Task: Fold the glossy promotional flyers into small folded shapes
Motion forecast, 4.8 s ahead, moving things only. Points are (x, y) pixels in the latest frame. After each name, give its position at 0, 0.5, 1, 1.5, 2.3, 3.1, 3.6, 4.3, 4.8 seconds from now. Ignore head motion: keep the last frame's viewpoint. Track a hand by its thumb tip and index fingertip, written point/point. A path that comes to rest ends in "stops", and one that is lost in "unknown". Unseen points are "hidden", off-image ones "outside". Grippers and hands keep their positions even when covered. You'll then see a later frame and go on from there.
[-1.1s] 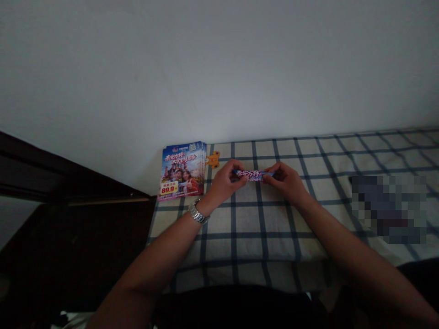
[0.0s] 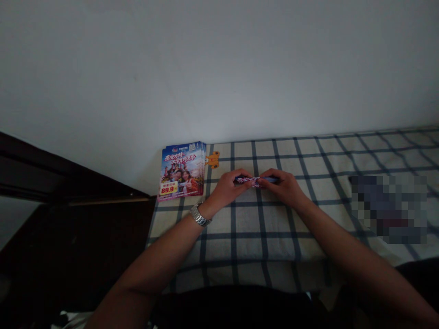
right hand: (259, 181)/(260, 182) (258, 182)/(258, 180) (258, 185)/(261, 178) (263, 178)/(261, 173) (263, 178)/(261, 170) (257, 183)/(256, 173) (258, 184)/(255, 172) (258, 182)/(259, 176) (259, 187)/(251, 185)

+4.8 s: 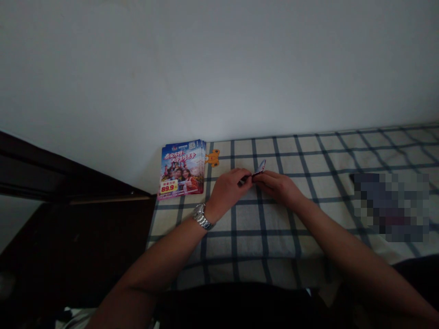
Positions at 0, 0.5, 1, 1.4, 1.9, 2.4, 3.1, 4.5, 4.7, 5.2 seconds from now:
left hand: (249, 180)/(252, 179) (247, 179)/(248, 180) (247, 177)/(247, 178) (253, 181)/(252, 173) (249, 180)/(246, 169) (248, 182)/(252, 174) stops
right hand: (259, 185)/(251, 183) (257, 186)/(251, 186) (258, 186)/(251, 185) (261, 181)/(256, 180) (263, 180)/(257, 176) (262, 179)/(262, 170) (263, 181)/(262, 178) stops

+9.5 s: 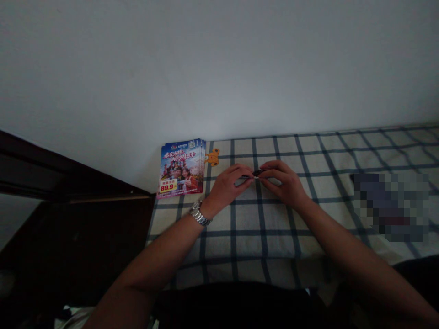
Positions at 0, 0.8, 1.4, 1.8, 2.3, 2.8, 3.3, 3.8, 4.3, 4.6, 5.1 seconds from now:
right hand: (262, 180)/(259, 179) (260, 180)/(260, 173) (259, 181)/(259, 177) (259, 182)/(260, 172) (260, 180)/(261, 175) (260, 181)/(264, 169) (259, 183)/(261, 176) (260, 183)/(260, 179) stops

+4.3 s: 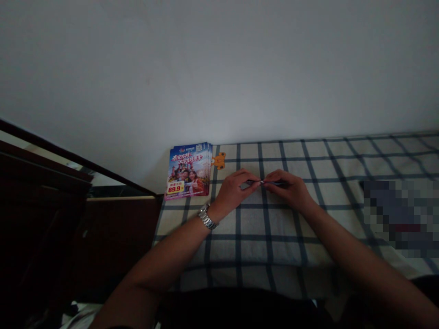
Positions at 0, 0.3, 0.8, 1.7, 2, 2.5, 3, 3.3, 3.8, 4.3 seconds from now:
left hand: (259, 184)/(260, 183) (259, 185)/(260, 183) (260, 185)/(261, 184) (257, 181)/(259, 175) (256, 181)/(258, 175) (256, 181)/(255, 177) (251, 179)/(246, 179) (258, 180)/(251, 181) (258, 180)/(253, 168) (255, 180)/(254, 178)
right hand: (266, 187)/(267, 185) (266, 186)/(266, 184) (265, 186)/(265, 184) (268, 182)/(267, 171) (269, 182)/(266, 168) (267, 184)/(265, 170) (265, 188)/(269, 177) (266, 184)/(264, 177) (269, 179)/(266, 177) (275, 176)/(266, 179)

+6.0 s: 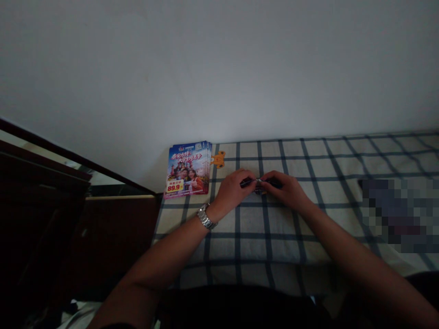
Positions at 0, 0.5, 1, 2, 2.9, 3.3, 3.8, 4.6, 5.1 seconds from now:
left hand: (255, 184)/(255, 183) (259, 186)/(260, 182) (262, 191)/(262, 189) (259, 184)/(260, 183) (259, 183)/(260, 181) (259, 183)/(259, 183) (259, 181)/(256, 182) (257, 174)/(258, 185) (260, 182)/(261, 178)

